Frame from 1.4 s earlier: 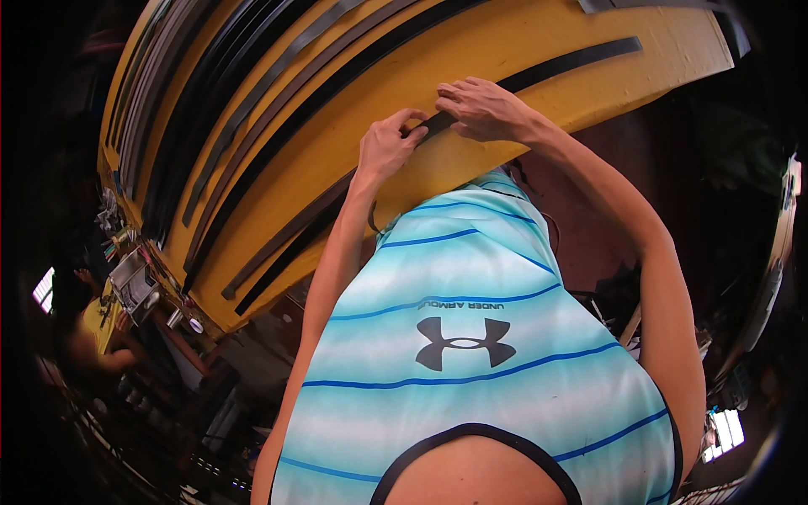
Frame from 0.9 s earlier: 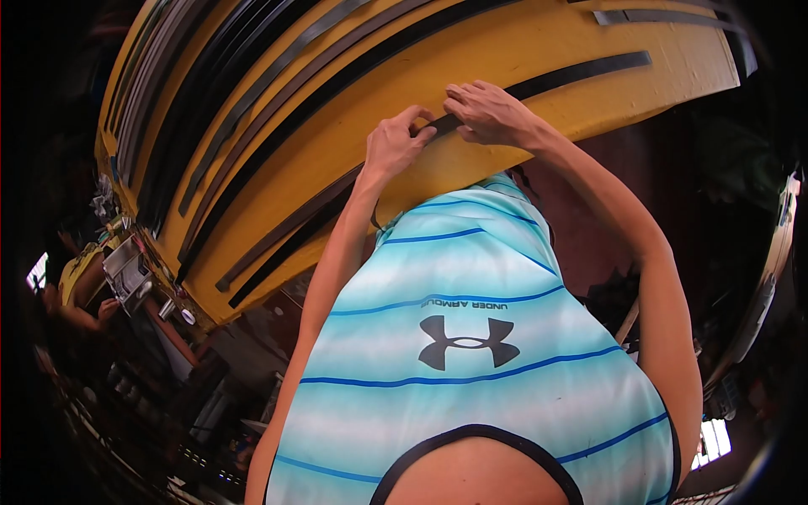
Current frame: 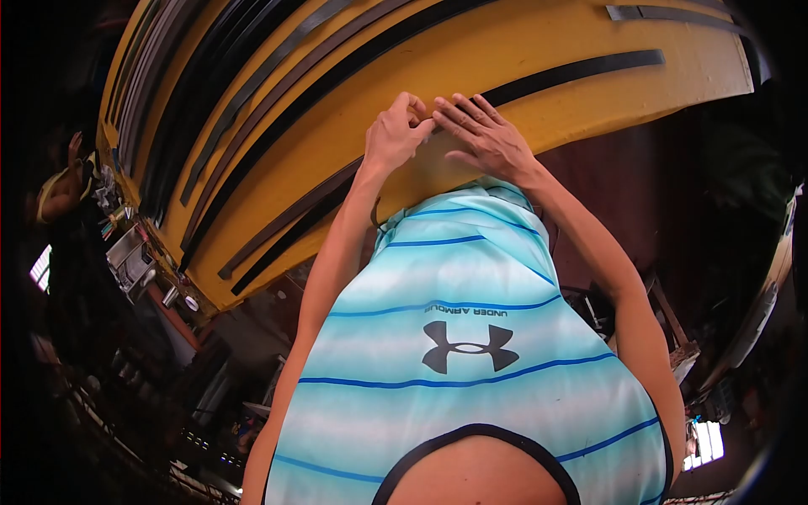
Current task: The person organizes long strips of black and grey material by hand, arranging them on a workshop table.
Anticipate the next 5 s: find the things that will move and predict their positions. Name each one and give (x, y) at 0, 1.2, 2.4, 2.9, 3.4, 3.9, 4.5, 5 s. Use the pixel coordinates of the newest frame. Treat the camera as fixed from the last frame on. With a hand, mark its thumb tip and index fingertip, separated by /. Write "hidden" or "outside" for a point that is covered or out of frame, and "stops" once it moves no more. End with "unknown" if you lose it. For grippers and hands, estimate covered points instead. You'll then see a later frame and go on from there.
long dark two-layer strip: (438, 121) (416, 133) (416, 133) (407, 136) (406, 140) (404, 143) (401, 142) (396, 141)
left hand: (432, 121)/(418, 114) (391, 149)/(378, 155) (389, 147)/(379, 155) (386, 149)/(375, 160) (391, 149)/(379, 156) (392, 152)/(381, 163) (389, 151)/(381, 162) (386, 148)/(375, 156)
right hand: (447, 155)/(433, 114) (474, 97)/(482, 93) (438, 120)/(444, 114) (424, 127)/(439, 114) (422, 132)/(443, 115) (421, 134)/(442, 117) (416, 133)/(421, 127) (401, 138)/(416, 123)

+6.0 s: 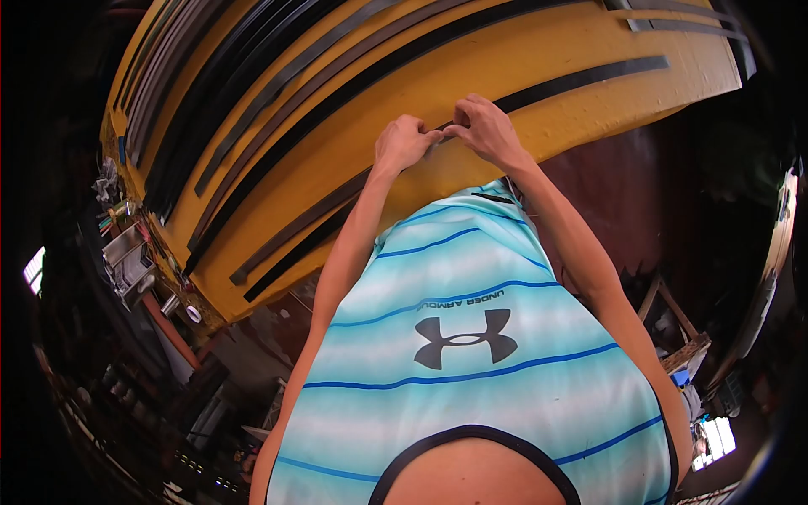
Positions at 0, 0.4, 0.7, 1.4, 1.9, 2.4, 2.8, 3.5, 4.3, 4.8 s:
long dark two-layer strip: (444, 130) (436, 136) (433, 139) (421, 143) (422, 145) (421, 145) (421, 145) (420, 146) stops
left hand: (441, 132)/(425, 146) (423, 142)/(404, 156) (420, 144)/(406, 158) (418, 141)/(403, 157) (401, 158)/(391, 157) (402, 158)/(392, 144) (403, 156)/(387, 144) stops
right hand: (448, 131)/(462, 123) (446, 135)/(446, 121) (457, 150)/(444, 117) (435, 150)/(422, 129) (456, 142)/(444, 125) (442, 140)/(442, 126) (442, 133)/(438, 127) (437, 141)/(430, 132) stops

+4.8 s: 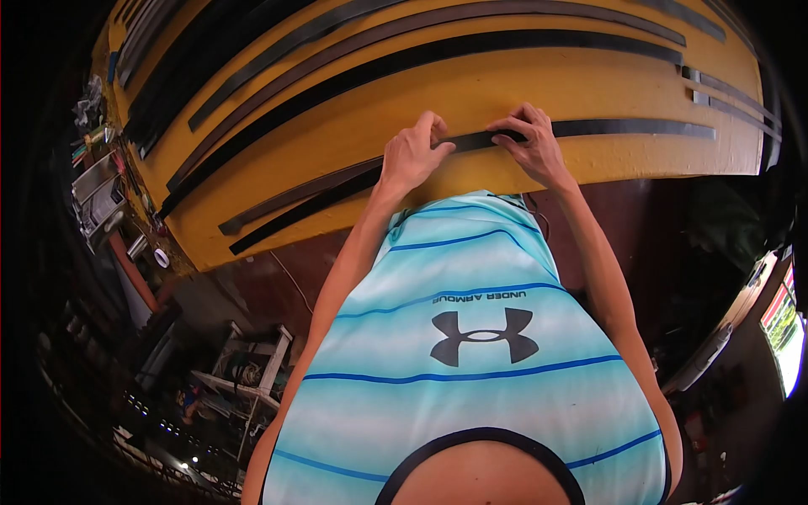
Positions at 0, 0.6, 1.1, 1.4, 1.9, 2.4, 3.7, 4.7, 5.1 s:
long dark two-layer strip: (472, 141) (472, 138) (471, 135) (462, 137) (483, 131) (486, 135) (459, 141) (451, 143) (458, 141)
left hand: (450, 147)/(438, 129) (453, 144)/(438, 124) (451, 140)/(434, 121) (449, 137)/(432, 121) (458, 136)/(442, 118) (467, 139)/(451, 123) (416, 151)/(395, 158) stops
right hand: (497, 140)/(492, 129) (485, 142)/(487, 127) (484, 132)/(497, 108) (453, 167)/(450, 127) (522, 148)/(525, 110) (529, 143)/(526, 121) (457, 141)/(463, 132) (458, 141)/(452, 132) (459, 141)/(451, 132)

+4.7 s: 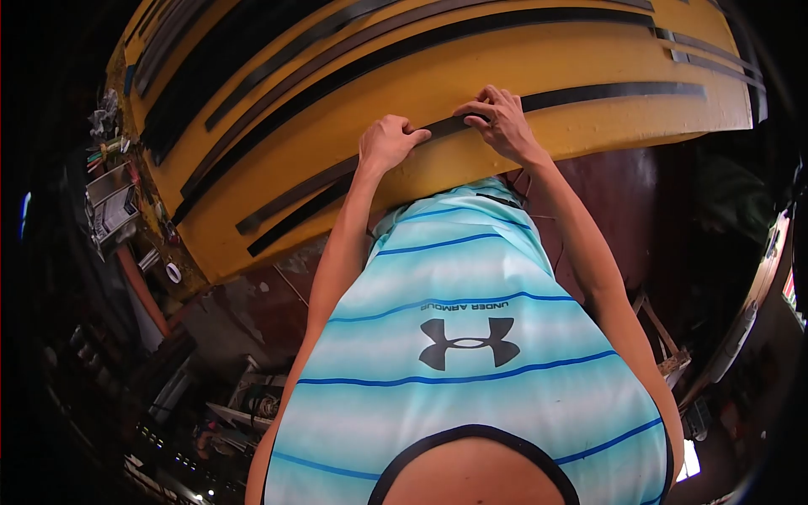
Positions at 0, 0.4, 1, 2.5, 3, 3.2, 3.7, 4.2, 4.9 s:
long dark two-layer strip: (460, 122) (466, 122) (462, 126) (465, 122) (451, 122) (450, 124) (456, 122) (444, 125) (439, 128)
left hand: (429, 134)/(410, 145) (427, 134)/(410, 144) (433, 137)/(415, 145) (433, 134)/(414, 147) (431, 128)/(415, 139) (430, 130)/(415, 142) (420, 142)/(401, 148) (398, 140)/(385, 149) (398, 145)/(384, 151)
right hand: (466, 120)/(459, 112) (467, 120)/(458, 113) (460, 131)/(462, 116) (481, 139)/(475, 107) (449, 140)/(434, 112) (462, 133)/(448, 111) (509, 119)/(501, 99) (448, 126)/(453, 118) (450, 133)/(454, 122)

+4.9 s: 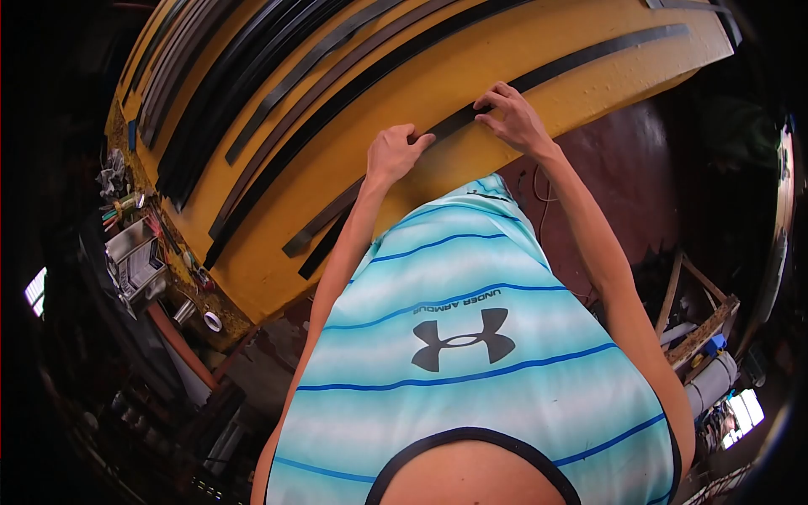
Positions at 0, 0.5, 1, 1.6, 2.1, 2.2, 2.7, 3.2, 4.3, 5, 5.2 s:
right hand: (479, 117)/(480, 107) (468, 116)/(480, 105) (463, 118)/(481, 105) (463, 117)/(480, 104) (457, 121)/(479, 104) (457, 121)/(479, 104) (458, 120)/(479, 103) (451, 129)/(458, 116) (482, 138)/(468, 108) (458, 130)/(441, 113) (491, 110)/(476, 91)

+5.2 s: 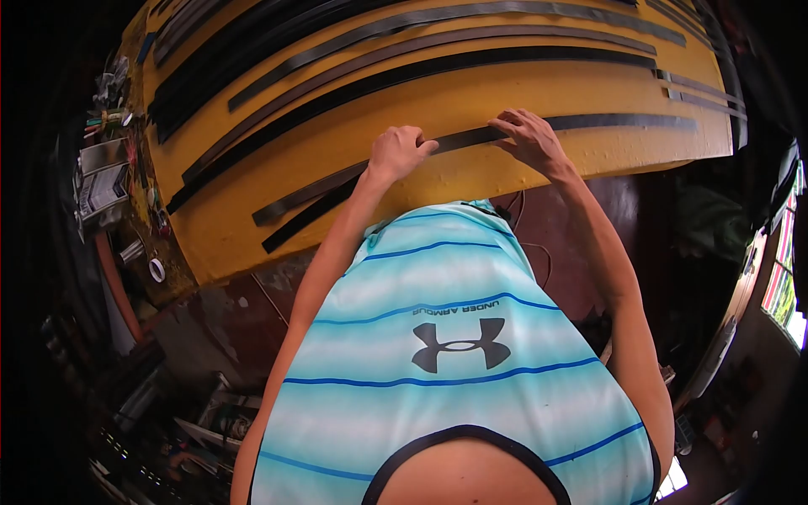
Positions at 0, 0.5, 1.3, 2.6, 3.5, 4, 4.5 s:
left hand: (437, 145)/(418, 153) (428, 153)/(413, 150) (406, 147)/(393, 144) (405, 147)/(396, 138) (409, 149)/(405, 142) (409, 147)/(402, 135) (406, 147)/(393, 139)
right hand: (497, 143)/(491, 123) (511, 139)/(507, 119) (458, 134)/(462, 127) (442, 142)/(446, 129) (438, 146)/(443, 130) (422, 167)/(413, 140) (485, 149)/(488, 117)

